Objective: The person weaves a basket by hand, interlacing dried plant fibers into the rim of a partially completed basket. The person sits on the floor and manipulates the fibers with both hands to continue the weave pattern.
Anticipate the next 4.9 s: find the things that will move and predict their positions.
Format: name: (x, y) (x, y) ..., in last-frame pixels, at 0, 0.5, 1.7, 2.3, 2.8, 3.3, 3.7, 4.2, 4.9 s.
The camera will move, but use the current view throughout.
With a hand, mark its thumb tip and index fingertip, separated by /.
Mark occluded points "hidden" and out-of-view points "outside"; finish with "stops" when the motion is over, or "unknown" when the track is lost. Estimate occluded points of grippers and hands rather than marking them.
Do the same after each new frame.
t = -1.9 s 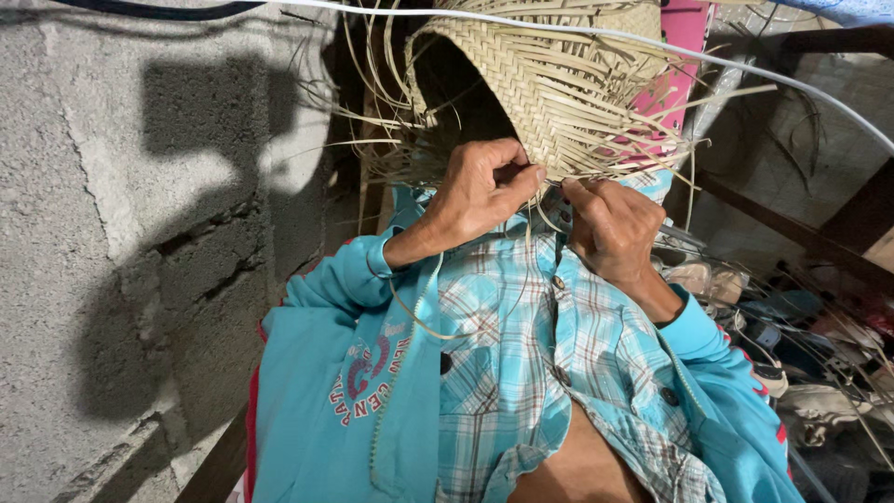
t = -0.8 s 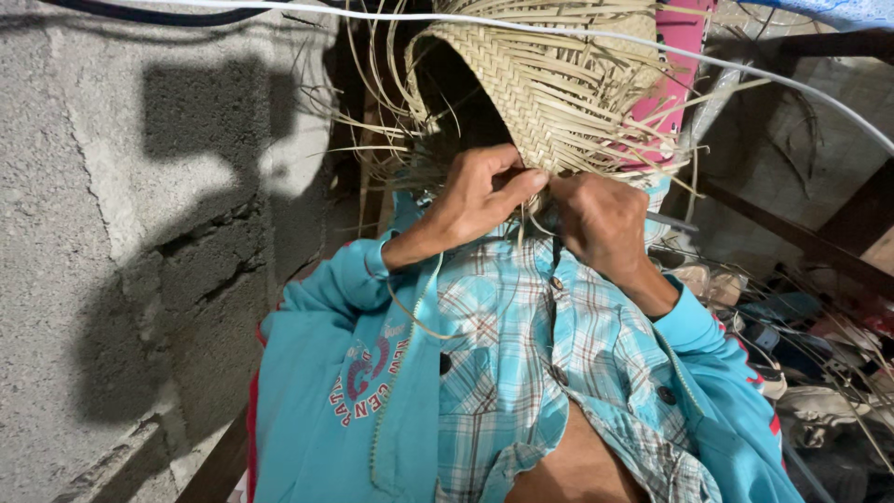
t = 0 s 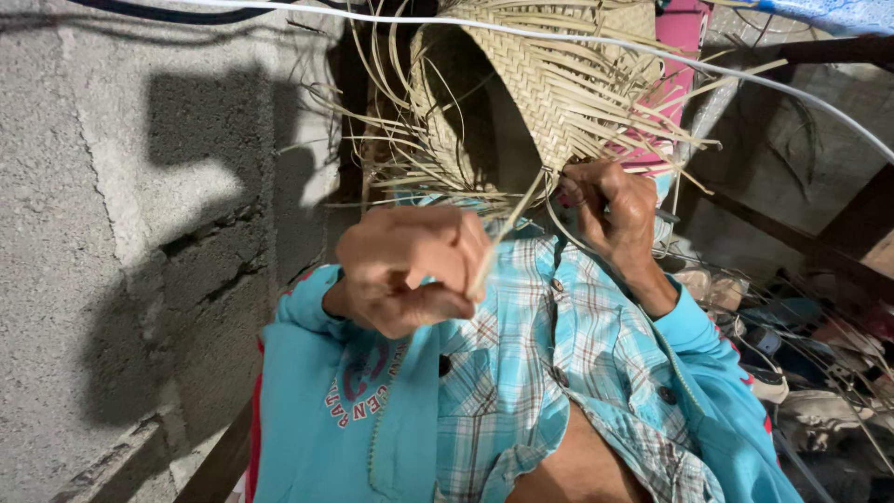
partly woven straw basket: (541, 84) (533, 87) (531, 89) (536, 86) (536, 88) (537, 88) (529, 84) (526, 90) (525, 96)
left hand: (471, 280)/(462, 294) (447, 268)/(457, 264) (370, 253)/(370, 264) (527, 179)/(523, 178) (526, 177)/(529, 172) (535, 174)/(529, 173) (545, 167)/(547, 165) (542, 163)/(537, 191) (542, 159)/(525, 201)
right hand: (568, 177)/(578, 175) (560, 180)/(568, 177) (563, 181)/(569, 178) (568, 178)/(574, 177) (570, 176)/(577, 174) (572, 184)/(568, 171) (595, 217)/(565, 173) (669, 206)/(667, 175) (710, 255)/(716, 219)

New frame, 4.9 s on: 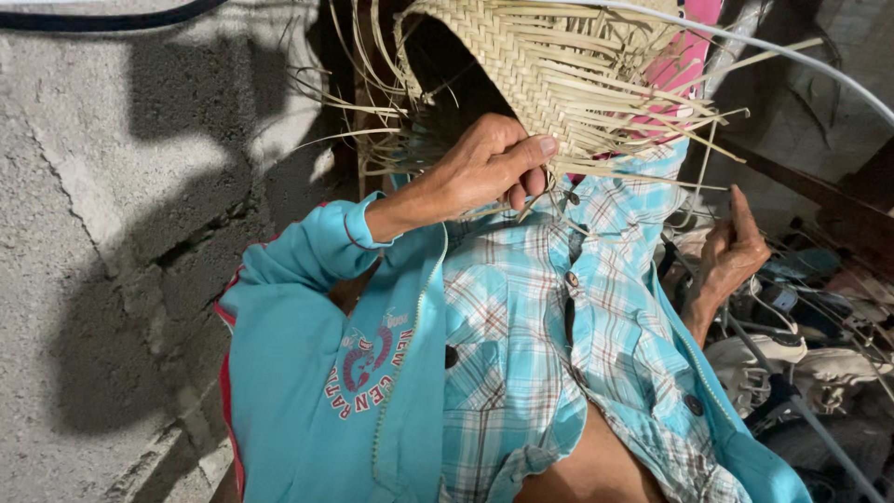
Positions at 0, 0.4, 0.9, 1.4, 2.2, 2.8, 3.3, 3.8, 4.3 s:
partly woven straw basket: (531, 70) (541, 73) (553, 68) (554, 66) (555, 62) (555, 56) (556, 55) (567, 46) (566, 49)
thin metal weaving tool: hidden hidden (710, 228) (716, 241) (716, 237) (691, 212) (697, 201) (701, 191) (697, 193)
left hand: (551, 142)/(533, 187) (564, 170)/(568, 154) (557, 158)/(551, 159) (559, 158)/(549, 163) (560, 147)/(547, 156) (557, 144)/(560, 146) (554, 145)/(559, 154) (550, 168)/(561, 152) (543, 186)/(549, 174)
right hand: (731, 230)/(739, 192) (768, 220)/(774, 196) (611, 190)/(586, 154) (605, 194)/(580, 153) (603, 189)/(578, 147) (595, 183)/(583, 148) (591, 183)/(583, 154) (594, 155)/(594, 144) (594, 153)/(590, 144)

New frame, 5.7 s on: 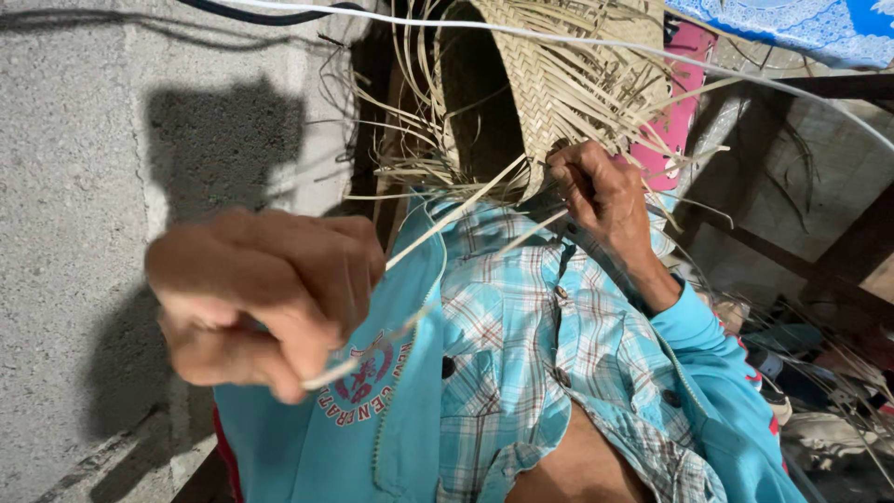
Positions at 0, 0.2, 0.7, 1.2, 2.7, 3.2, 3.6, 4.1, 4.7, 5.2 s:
thin metal weaving tool: hidden hidden (606, 187) (606, 187) (661, 199) (666, 210) (669, 218) hidden hidden hidden
left hand: (314, 351)/(313, 360) (457, 276)/(453, 274) (545, 231)/(541, 227) (524, 140)/(524, 148) (550, 171)/(547, 159) (549, 171)/(539, 166) (557, 165)/(554, 164) (543, 164)/(525, 178) (541, 167)/(537, 174) (539, 178)/(539, 176)
right hand: (562, 173)/(559, 168) (579, 185)/(564, 161) (603, 239)/(600, 234) (616, 254)/(624, 263) (571, 184)/(574, 172) (584, 197)/(571, 171) (582, 206)/(557, 170) (635, 214)/(616, 181) (797, 231)/(800, 218) (776, 234)/(773, 219)

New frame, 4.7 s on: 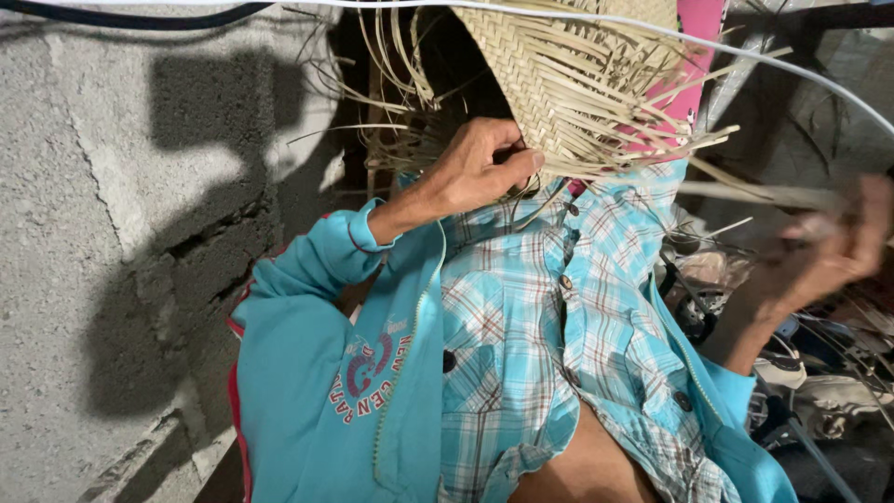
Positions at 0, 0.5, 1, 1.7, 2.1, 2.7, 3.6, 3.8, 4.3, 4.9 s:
partly woven straw basket: (538, 74) (537, 76) (540, 77) (543, 77) (543, 73) (549, 72) (558, 72) stops
thin metal weaving tool: hidden hidden hidden (681, 230) (685, 233) (671, 208) (677, 205) (676, 204) (677, 205) hidden
left hand: (539, 157)/(535, 163) (537, 170)/(537, 166) (542, 169)/(536, 173) (538, 165)/(541, 168) (540, 162)/(547, 160) (540, 157)/(541, 152) (534, 237)/(524, 226) (466, 292)/(460, 298) (526, 176)/(529, 167) (525, 163)/(529, 155)
right hand: (818, 213)/(823, 199) (797, 224)/(794, 208) (601, 215)/(576, 179) (585, 207)/(563, 173) (582, 199)/(563, 170) (570, 181)/(566, 166) (568, 163)/(577, 159) (568, 164)/(577, 160) (570, 166)/(576, 162) (582, 167)/(585, 167)

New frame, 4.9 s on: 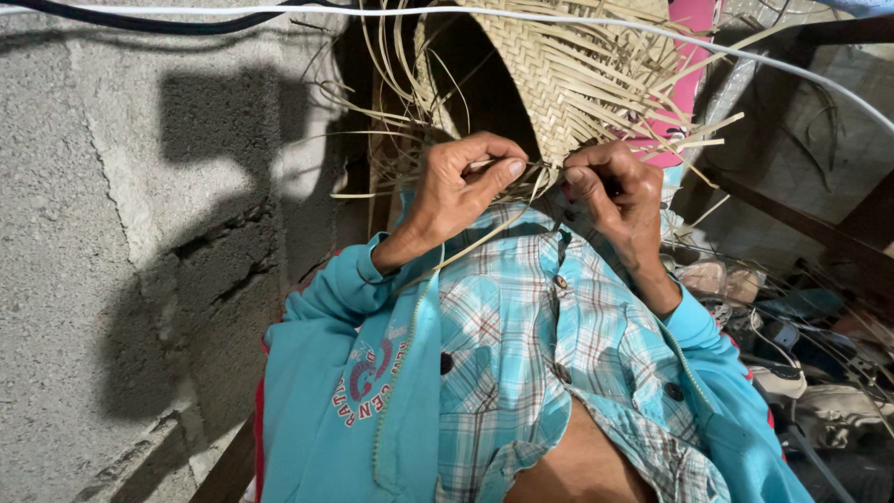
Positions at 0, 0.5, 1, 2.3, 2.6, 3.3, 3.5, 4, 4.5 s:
partly woven straw basket: (545, 81) (543, 80) (538, 81) (528, 90) (525, 90) (533, 86) stops
thin metal weaving tool: hidden hidden (672, 215) hidden hidden hidden hidden (682, 232) (681, 217)
left hand: (518, 166)/(522, 159) (519, 164)/(523, 158) (527, 159)/(521, 166) (533, 175)/(532, 186) (538, 173)/(541, 177) (542, 169)/(547, 164) (543, 171)/(545, 169) (545, 167)/(556, 163) (548, 168)/(559, 161)
right hand: (572, 170)/(576, 170) (572, 168)/(577, 169) (585, 191)/(563, 165) (724, 220)/(707, 184) (767, 223)/(772, 193) (592, 219)/(560, 179) (592, 218)/(562, 179) (583, 207)/(559, 173) (586, 195)/(571, 174)

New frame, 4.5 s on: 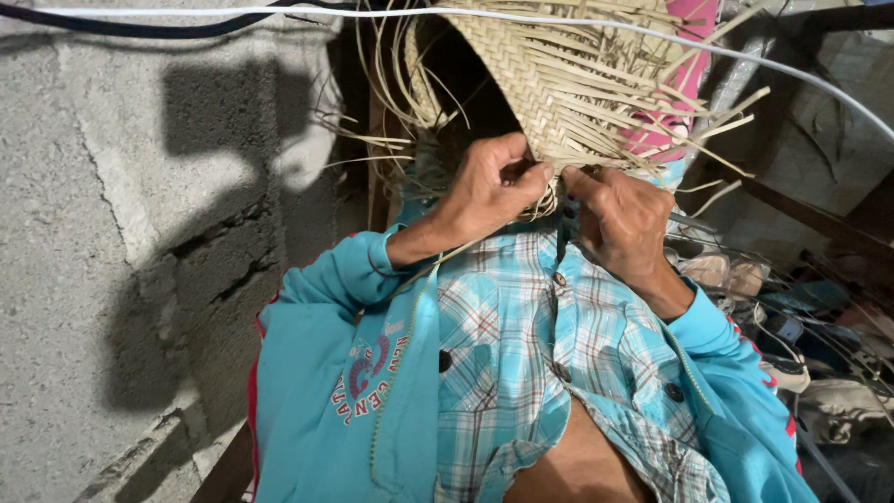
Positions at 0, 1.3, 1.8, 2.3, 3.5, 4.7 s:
partly woven straw basket: (535, 84) (545, 84) (547, 83) (553, 84) (549, 85) (535, 89)
left hand: (550, 169)/(561, 161) (542, 189)/(537, 187) (530, 176)/(530, 171) (536, 178)/(538, 170) (562, 162)/(527, 190) (562, 161)/(538, 194)
right hand: (588, 195)/(573, 174) (577, 179)/(580, 172) (576, 176)/(579, 171) (583, 176)/(590, 171) (600, 202)/(573, 172) (732, 238)/(729, 192)

